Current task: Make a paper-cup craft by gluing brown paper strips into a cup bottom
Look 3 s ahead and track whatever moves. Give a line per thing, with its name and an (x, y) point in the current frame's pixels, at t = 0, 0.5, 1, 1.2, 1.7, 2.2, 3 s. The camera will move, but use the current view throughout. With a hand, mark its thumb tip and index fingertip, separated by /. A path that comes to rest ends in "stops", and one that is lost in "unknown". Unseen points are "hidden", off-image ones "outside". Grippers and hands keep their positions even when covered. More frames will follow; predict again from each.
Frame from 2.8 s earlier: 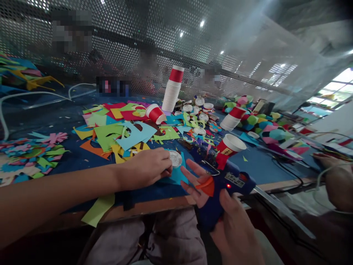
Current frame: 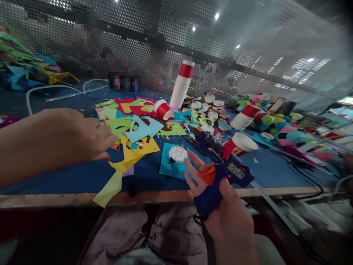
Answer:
blue hot glue gun: (225, 178) (227, 178) (235, 185) (237, 184) (237, 184) (238, 181) (246, 179)
turquoise paper square: (173, 163) (173, 163) (180, 166) (181, 166) (181, 166) (180, 166) (177, 168)
right hand: (222, 173)/(205, 160) (225, 173)/(206, 162) (232, 181)/(217, 168) (238, 181)/(216, 169) (238, 181)/(217, 175) (229, 180)/(217, 172) (231, 178)/(218, 176)

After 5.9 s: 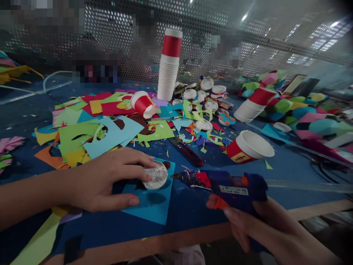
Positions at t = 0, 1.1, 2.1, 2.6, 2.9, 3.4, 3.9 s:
blue hot glue gun: (232, 190) hidden outside (347, 194) hidden outside (230, 234)
white paper cup bottom: (155, 175) (153, 176) (155, 175) (153, 177) (155, 175) (160, 171) (161, 169)
turquoise paper square: (152, 195) (149, 192) (149, 191) (160, 192) (169, 182) (165, 180) (167, 176)
left hand: (136, 200)/(153, 182) (145, 174)/(148, 176) (143, 170)/(144, 173) (144, 182)/(142, 185) (165, 179)/(155, 180) (162, 162)/(163, 164) (140, 165)/(156, 176)
right hand: (221, 202)/(218, 211) outside (314, 177)/(306, 190) (307, 204)/(283, 209) outside/(306, 230) outside (215, 252)/outside

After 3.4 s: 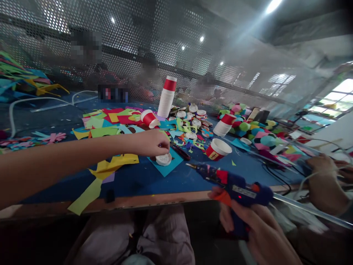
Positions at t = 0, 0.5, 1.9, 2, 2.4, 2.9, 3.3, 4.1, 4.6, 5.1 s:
blue hot glue gun: (238, 190) (202, 181) (186, 185) (186, 184) (182, 183) (183, 185) (179, 183) (183, 188) (183, 189) (191, 192)
left hand: (165, 151)/(165, 155) (150, 155)/(160, 163) (150, 154)/(160, 163) (151, 154)/(160, 163) (151, 154)/(161, 163) (151, 153)/(161, 162) (151, 152)/(159, 163) (150, 152)/(159, 163) (151, 153)/(159, 163) (157, 157)/(160, 159)
right hand: (228, 194)/(229, 220) (194, 186)/(201, 214) (175, 192)/(178, 213) (174, 192)/(177, 212) (171, 189)/(175, 211) (172, 191)/(175, 212) (169, 188)/(172, 210) (170, 194)/(175, 217) (172, 194)/(176, 217) (177, 197)/(180, 202)

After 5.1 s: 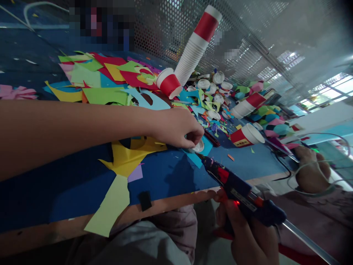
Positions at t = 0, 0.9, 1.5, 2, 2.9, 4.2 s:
blue hot glue gun: (244, 195) (237, 191) (240, 194) (244, 197) (241, 189) (241, 192)
left hand: (189, 144)/(191, 146) (188, 137)/(193, 142) (181, 137)/(193, 148) stops
right hand: (228, 201)/(220, 199) (221, 196)/(223, 216) (224, 198)/(221, 199) (228, 200)/(224, 197) (224, 193)/(225, 211) (225, 197)/(224, 204)

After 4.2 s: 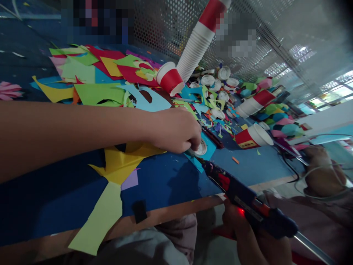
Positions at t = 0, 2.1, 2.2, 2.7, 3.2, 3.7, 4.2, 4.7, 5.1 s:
blue hot glue gun: (247, 202) hidden (261, 207) (259, 198) (256, 194) (254, 194) (255, 193) stops

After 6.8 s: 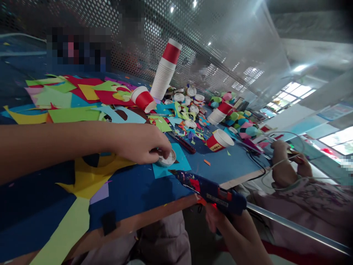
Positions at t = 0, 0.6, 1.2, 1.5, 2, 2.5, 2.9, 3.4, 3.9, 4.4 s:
blue hot glue gun: (215, 194) (213, 193) (214, 193) (213, 193) (214, 194) (216, 193) (218, 192) (225, 194) (214, 201) (212, 200)
right hand: (208, 202)/(208, 220) (204, 200)/(198, 206) (202, 201)/(199, 209) (201, 201)/(205, 221) (203, 200)/(206, 220) (204, 198)/(208, 221) (204, 198)/(206, 219) (211, 200)/(208, 217) (203, 205)/(206, 228) (199, 203)/(204, 225)

